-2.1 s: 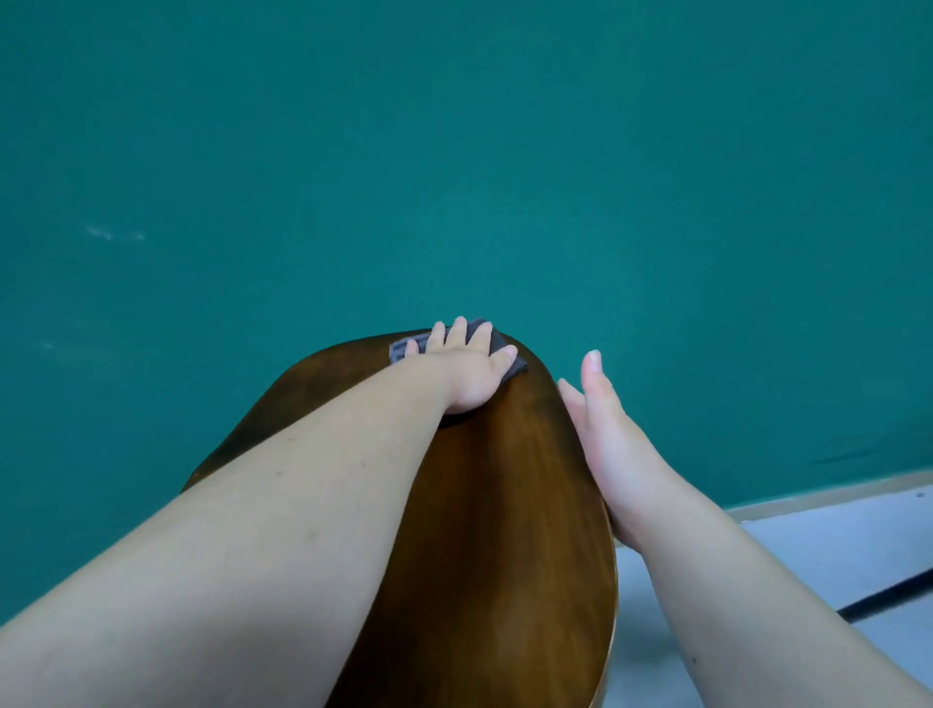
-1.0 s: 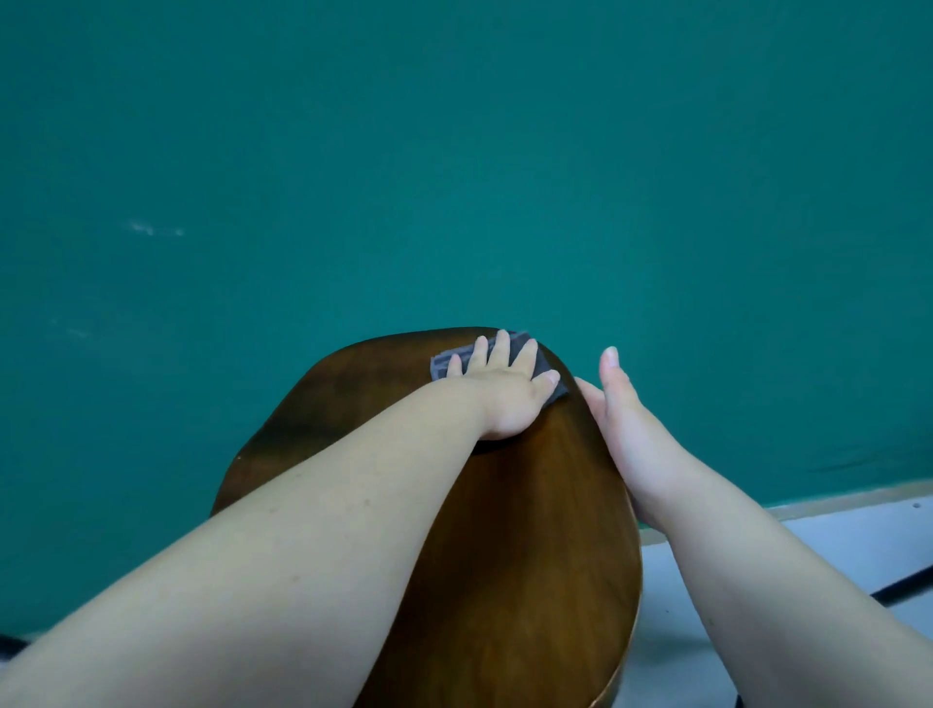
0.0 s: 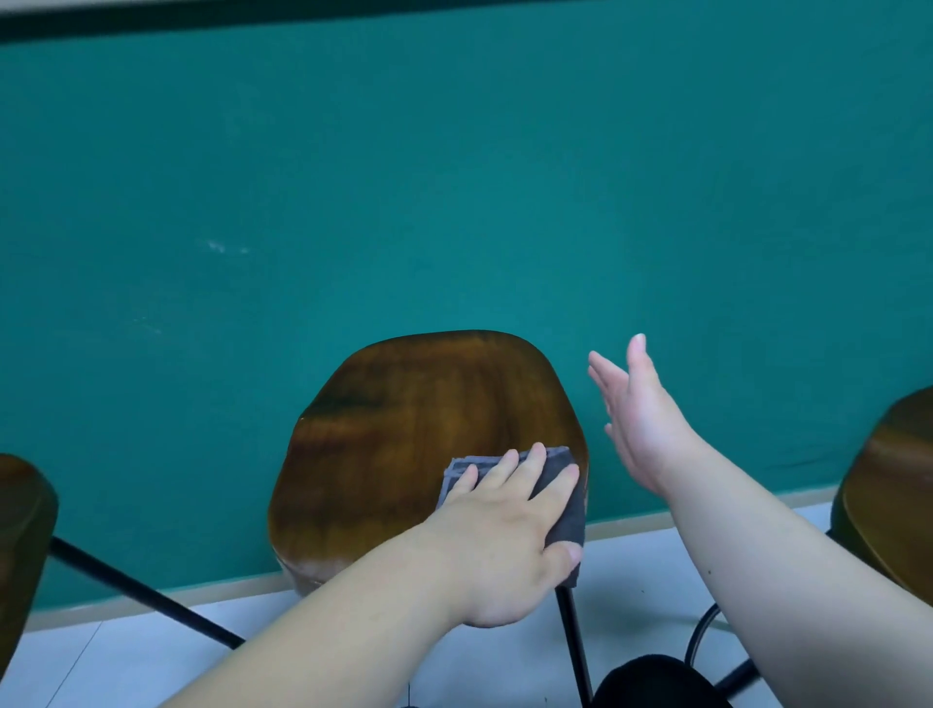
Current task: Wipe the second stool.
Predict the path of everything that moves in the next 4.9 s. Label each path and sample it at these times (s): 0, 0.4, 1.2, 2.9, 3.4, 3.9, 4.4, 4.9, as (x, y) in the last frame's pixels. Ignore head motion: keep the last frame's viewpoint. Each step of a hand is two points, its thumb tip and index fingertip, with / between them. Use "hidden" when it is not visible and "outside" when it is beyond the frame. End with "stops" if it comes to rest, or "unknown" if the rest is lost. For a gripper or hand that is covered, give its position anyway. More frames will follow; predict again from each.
dark gray cloth: (522, 504) (462, 540) (330, 484) (413, 353) (450, 345) (493, 375) (501, 468) (449, 547)
left hand: (573, 535)/(576, 460) (519, 565)/(523, 486) (374, 480)/(374, 439) (428, 346)/(420, 326) (481, 342)/(473, 322) (527, 384)/(525, 350) (545, 487)/(550, 434) (495, 559)/(509, 490)
right hand: (634, 330)/(586, 349) (609, 348)/(571, 355) (548, 315)/(545, 338) unknown

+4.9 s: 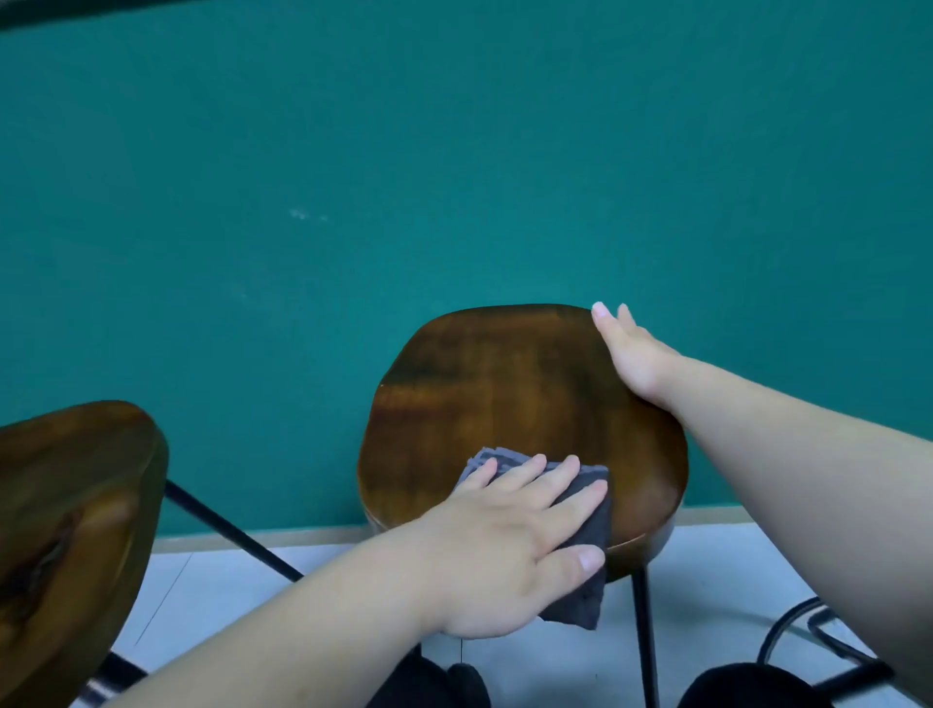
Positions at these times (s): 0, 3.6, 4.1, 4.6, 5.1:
dark gray cloth: (542, 526) hidden (404, 481) (419, 469) (417, 428)

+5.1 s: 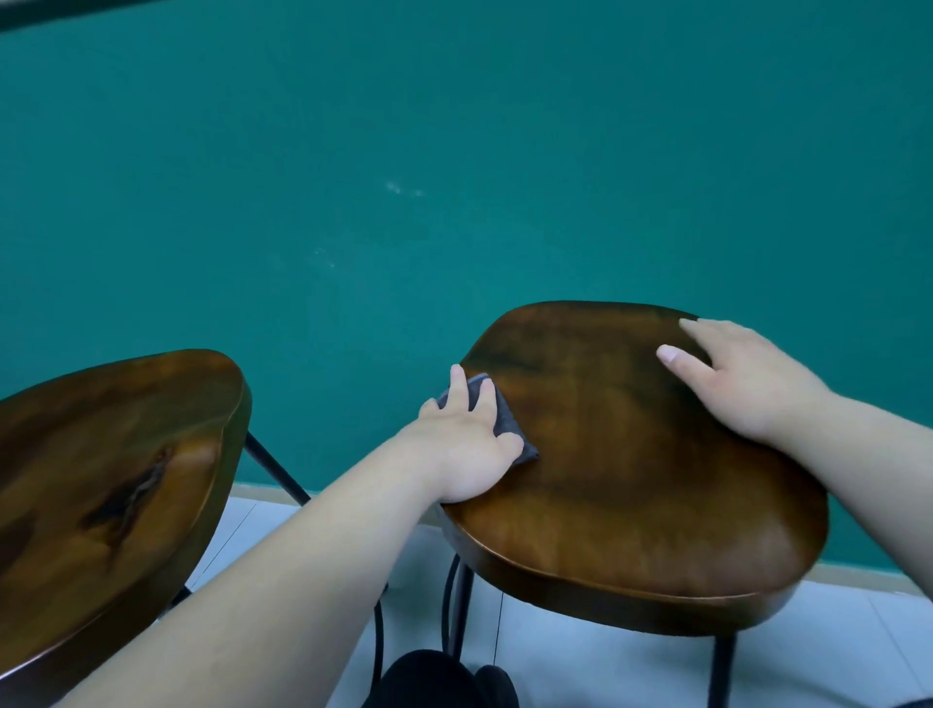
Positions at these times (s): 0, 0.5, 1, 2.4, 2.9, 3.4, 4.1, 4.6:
dark gray cloth: (493, 419) (494, 468) (503, 481) hidden hidden hidden (477, 454) (519, 511)
left hand: (518, 431)/(491, 376) (521, 490)/(499, 455) (531, 487)/(512, 429) unknown
right hand: (663, 346)/(684, 320) (631, 406)/(637, 345) (640, 434)/(669, 368) unknown

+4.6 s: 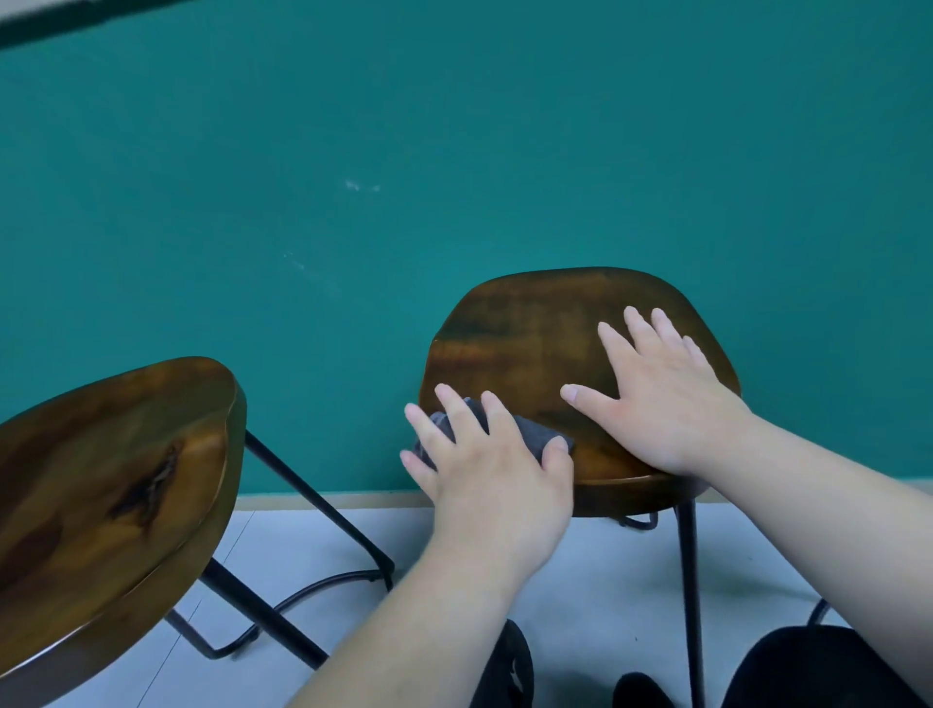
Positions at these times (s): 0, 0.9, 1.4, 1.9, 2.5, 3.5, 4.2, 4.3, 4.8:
dark gray cloth: (499, 438) (548, 474) (573, 458) (627, 457) (651, 456) (651, 460) (662, 427) (658, 425) (671, 389)
left hand: (551, 430)/(482, 385) (477, 388)/(458, 391) (497, 333)/(490, 338) (537, 353)/(518, 338) (555, 364)/(532, 351) (540, 360)/(538, 355) (558, 366)/(541, 355) (560, 369)/(540, 355) (576, 372)/(546, 334)
right hand: (563, 379)/(600, 317) (573, 377)/(555, 364) (494, 499)/(507, 437) (572, 491)/(584, 435) (580, 491)/(600, 449) (590, 502)/(601, 437) (653, 435)/(709, 373) (647, 433)/(717, 378) (655, 391)/(714, 345)

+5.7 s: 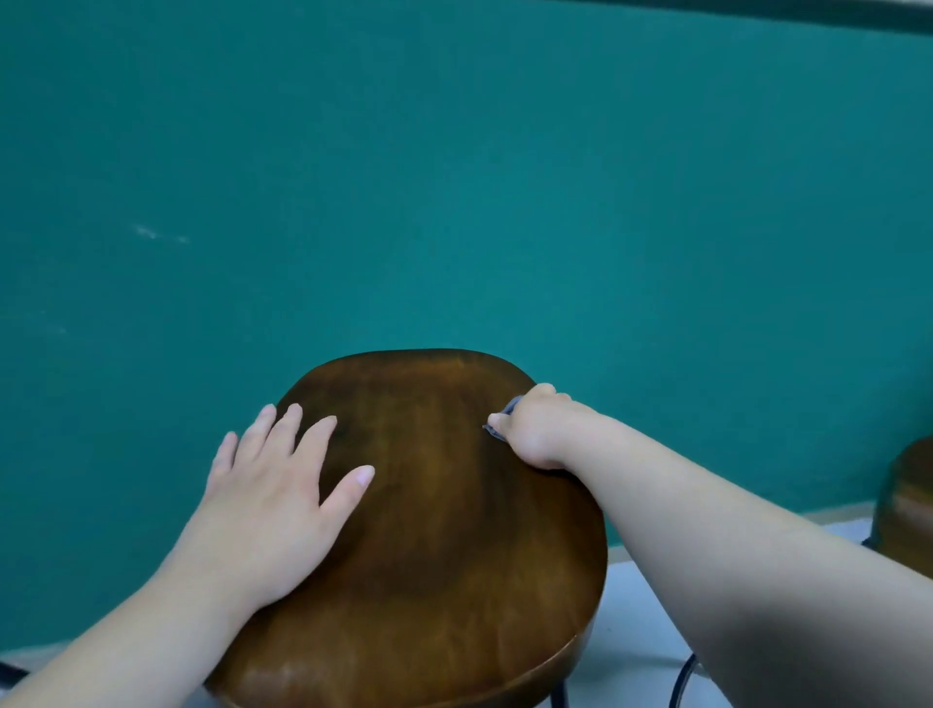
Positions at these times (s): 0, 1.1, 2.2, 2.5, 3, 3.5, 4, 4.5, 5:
dark gray cloth: (507, 415) (466, 357) (557, 506) (549, 543) (541, 483) (512, 407) (483, 368) (429, 346) (361, 352)
left hand: (362, 459)/(333, 404) (364, 457)/(325, 396) (364, 459)/(323, 408) (363, 456)/(323, 410) (357, 452)/(320, 408) (327, 414)/(282, 368) (319, 412)/(268, 370) stops
right hand: (490, 415)/(525, 411) (447, 357)/(465, 361) (536, 514)/(562, 434) (517, 564)/(556, 470) (507, 498)/(540, 421) (481, 425)/(521, 375) (461, 384)/(492, 386) (396, 351)/(433, 360) (331, 357)/(367, 365)

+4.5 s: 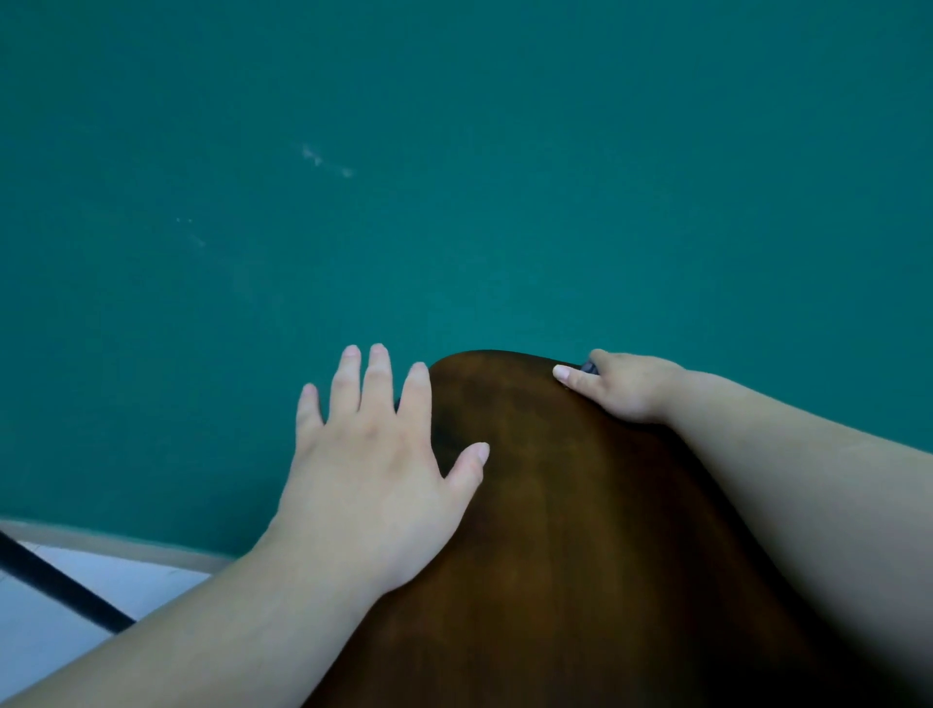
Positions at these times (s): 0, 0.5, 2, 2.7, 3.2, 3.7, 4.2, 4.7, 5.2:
dark gray cloth: (589, 366) (504, 351) (519, 442) (741, 615) (701, 499) (610, 390) (493, 367) (497, 405) (683, 476)
left hand: (485, 434)/(422, 350) (486, 439)/(420, 349) (487, 421)/(396, 335) (517, 444)/(438, 353) (508, 443)/(438, 352) (497, 434)/(417, 335) (476, 420)/(395, 320) (464, 379)/(403, 299) (532, 422)/(454, 331)
right hand: (552, 363)/(582, 383) (473, 350)/(503, 367) (459, 478)/(437, 420) outside/(598, 556) (622, 529)/(608, 453) (519, 393)/(552, 352) (403, 383)/(441, 337) (412, 438)/(401, 395) (600, 498)/(593, 437)

